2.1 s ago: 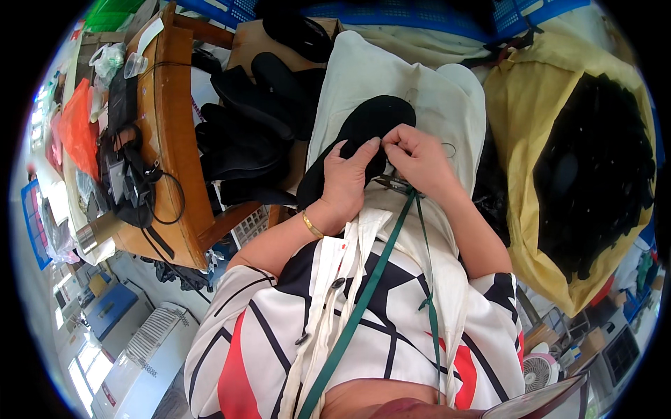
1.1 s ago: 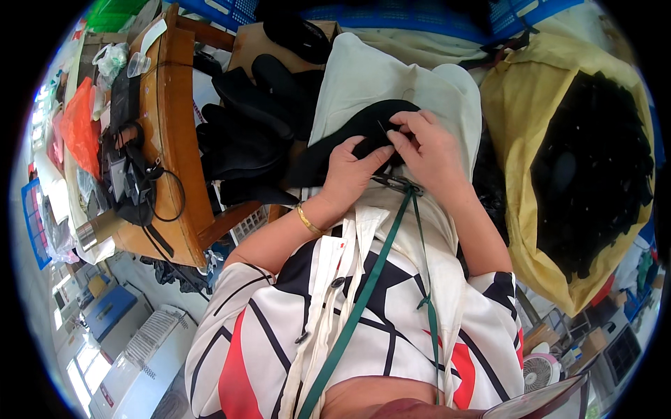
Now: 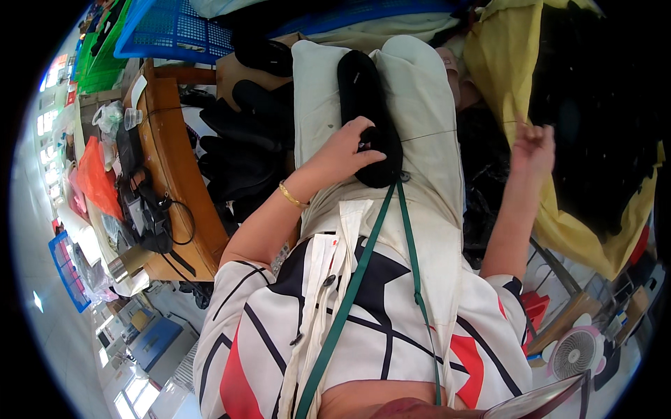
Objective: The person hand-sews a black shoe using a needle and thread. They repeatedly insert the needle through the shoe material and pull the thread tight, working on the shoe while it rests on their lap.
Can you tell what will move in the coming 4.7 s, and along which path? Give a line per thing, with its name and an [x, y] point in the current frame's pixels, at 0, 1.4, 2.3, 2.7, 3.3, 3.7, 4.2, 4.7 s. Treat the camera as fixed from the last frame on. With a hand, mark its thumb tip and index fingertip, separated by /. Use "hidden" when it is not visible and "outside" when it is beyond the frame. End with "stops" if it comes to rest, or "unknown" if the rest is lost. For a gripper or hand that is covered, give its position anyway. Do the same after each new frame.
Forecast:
needle with black thread: [517, 123] [378, 148] [394, 153] [390, 150] [375, 154] [488, 131] [575, 111] [384, 153]
black bow with silver ornament: hidden [374, 145] [390, 153] [387, 152] [377, 155] [376, 166] [378, 161] [378, 161]
left hand: [383, 154]/[373, 133] [363, 138]/[369, 144] [382, 155]/[384, 152] [383, 157]/[385, 154] [379, 162]/[378, 152] [376, 171]/[377, 161] [378, 166]/[379, 156] [373, 173]/[377, 160]
right hand: [547, 126]/[542, 134] [390, 158]/[385, 152] [397, 158]/[394, 157] [393, 160]/[388, 146] [379, 160]/[379, 156] [513, 103]/[506, 111] [591, 112]/[587, 108] [400, 154]/[392, 149]

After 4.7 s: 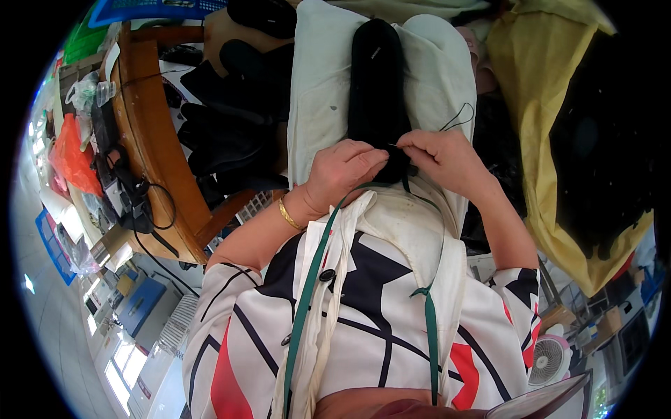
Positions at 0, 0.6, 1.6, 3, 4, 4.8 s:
needle with black thread: [394, 146] [391, 144] [367, 116] hidden [365, 140] [472, 90]
black bow with silver ornament: [386, 154] [386, 153] [372, 154] [374, 151] [368, 154] [376, 156]
left hand: [378, 165]/[386, 154] [379, 166]/[384, 155] [363, 165]/[366, 156] [367, 158]/[364, 151] [366, 162]/[368, 149] [369, 165]/[371, 152]
right hand: [412, 149]/[404, 142] [405, 146]/[400, 143] [364, 113]/[367, 115] unknown

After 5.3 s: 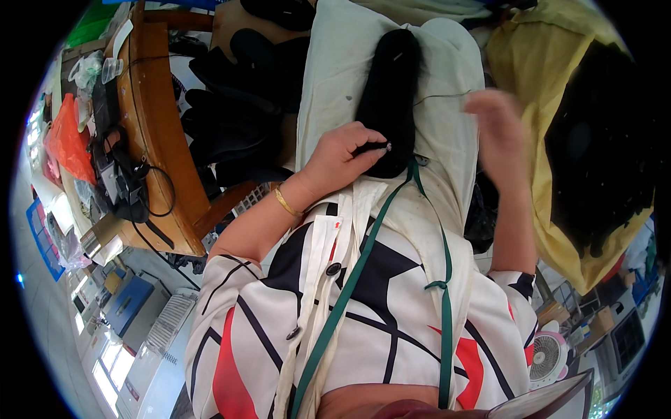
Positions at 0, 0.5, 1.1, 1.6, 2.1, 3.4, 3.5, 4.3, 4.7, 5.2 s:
black shoe: [388, 101] [388, 101] [386, 102] [348, 64] [343, 94] [332, 88] [333, 89] [342, 82] [349, 88] [348, 92]
needle with black thread: [468, 96] [393, 116] [413, 90] [511, 95] [481, 121] hidden hidden [397, 83] [360, 43] [378, 111]
black bow with silver ornament: [387, 147] [386, 144] [393, 136] [393, 136] hidden [369, 70] [369, 70] [369, 57] [364, 52] [354, 51]
left hand: [380, 155]/[382, 144] [381, 148]/[381, 140] [375, 154]/[352, 146] [303, 90]/[296, 75] [333, 20]/[339, 14] [343, 72]/[335, 63] [344, 74]/[339, 63] [350, 71]/[347, 53] [357, 66]/[344, 55] [353, 64]/[339, 52]
right hand: [483, 113]/[479, 97] [405, 135]/[411, 134] [410, 93]/[418, 98] [519, 98]/[520, 97] [487, 122]/[488, 120] [372, 67]/[372, 62] [371, 67]/[372, 61] [400, 81]/[414, 84] [407, 22]/[390, 43] [380, 111]/[379, 113]

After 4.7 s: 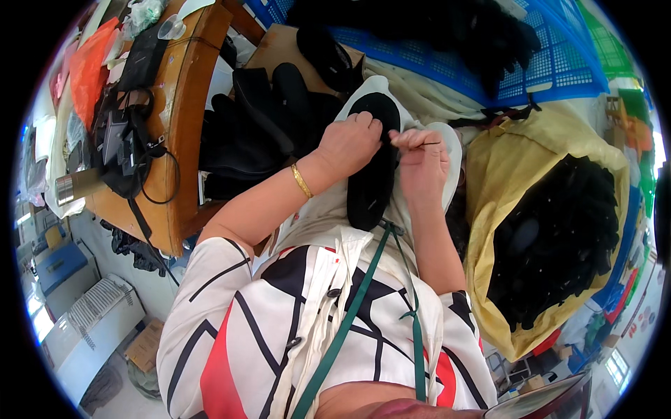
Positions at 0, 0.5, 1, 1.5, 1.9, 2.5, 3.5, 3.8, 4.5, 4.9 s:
needle with black thread: [395, 136] [388, 190] [400, 194] [373, 136] [374, 136] [375, 138] [376, 125] [391, 106] [424, 114] [422, 100]
left hand: [376, 145]/[371, 133] [374, 143]/[367, 129] [386, 126]/[366, 120] [367, 124]/[361, 126] [368, 126]/[362, 129] [368, 124]/[366, 129] [371, 125]/[368, 130] [373, 127]/[365, 131] [370, 122]/[371, 113] [367, 141]/[374, 121]
right hand: [433, 135]/[415, 145] [390, 191]/[388, 192] [413, 180]/[409, 176] [379, 152]/[377, 147] [381, 152]/[378, 148] [382, 146]/[382, 142] [381, 127]/[384, 125] [397, 105]/[392, 112] [430, 135]/[429, 116] [416, 102]/[407, 108]

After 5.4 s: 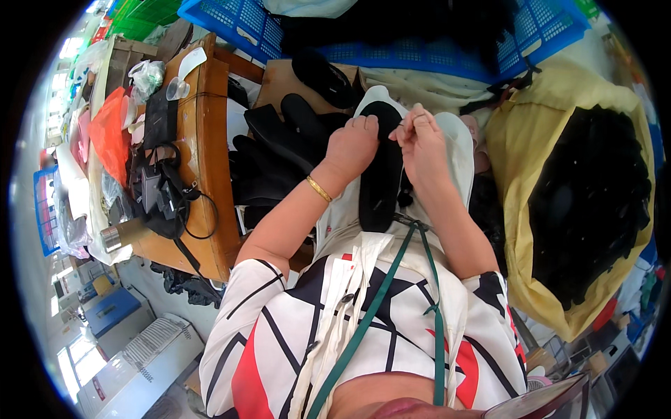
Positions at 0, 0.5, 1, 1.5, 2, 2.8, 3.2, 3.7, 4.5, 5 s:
black shoe: [381, 168] [380, 210] [387, 213] [385, 215] [381, 214] [393, 208] [397, 208] [396, 212] [390, 214] [407, 209]
needle with black thread: [399, 128] [413, 186] [435, 194] [414, 183] [397, 184] [523, 194] [562, 216] [436, 202] [409, 190] [513, 178]
left hand: [372, 138]/[372, 124] [396, 175]/[399, 169] [412, 193]/[401, 196] [405, 193]/[396, 194] [404, 188]/[400, 190] [408, 187]/[389, 185] [410, 187]/[403, 170] [418, 190]/[410, 195] [405, 186]/[404, 190] [409, 194]/[407, 193]
right hand: [415, 109]/[407, 125] [428, 177]/[419, 192] [448, 198]/[448, 190] [428, 184]/[429, 182] [411, 182]/[411, 179] [528, 189]/[526, 191] [558, 212]/[559, 211] [441, 207]/[444, 200] [423, 190]/[423, 187] [523, 172]/[518, 174]

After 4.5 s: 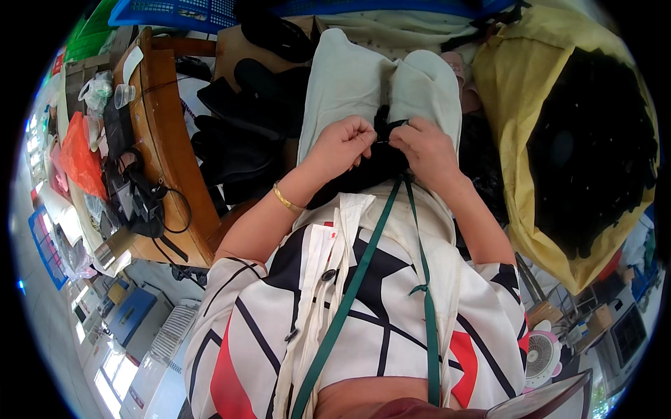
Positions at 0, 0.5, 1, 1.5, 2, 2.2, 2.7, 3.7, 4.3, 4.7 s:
black shoe: [363, 173] [381, 166] [373, 165] [373, 168] [365, 166] [368, 165] [368, 167] [370, 167] [372, 155] [360, 127]
needle with black thread: [384, 142] [506, 120] [530, 131] [592, 111] [414, 139] [419, 140] hidden hidden hidden hidden
metal thread snips: [405, 176] [405, 176] [405, 176] [405, 176] [405, 176] [405, 175] [419, 161] [392, 143] [404, 183] [404, 183]
left hand: [376, 139]/[376, 144] [382, 149]/[380, 147] [382, 140]/[380, 138] [389, 140]/[385, 139] [381, 130]/[381, 132] [384, 130]/[384, 132] [387, 131]/[385, 133] [387, 132]/[386, 134] [386, 178]/[383, 166] [367, 158]/[378, 148]
right hand: [398, 142]/[397, 138] [517, 114]/[512, 117] [550, 124]/[545, 119] [614, 124]/[613, 121] [418, 148]/[424, 146] [395, 181]/[417, 181] [416, 171]/[423, 159] [400, 148]/[413, 150] [429, 162]/[433, 157] [446, 128]/[442, 125]

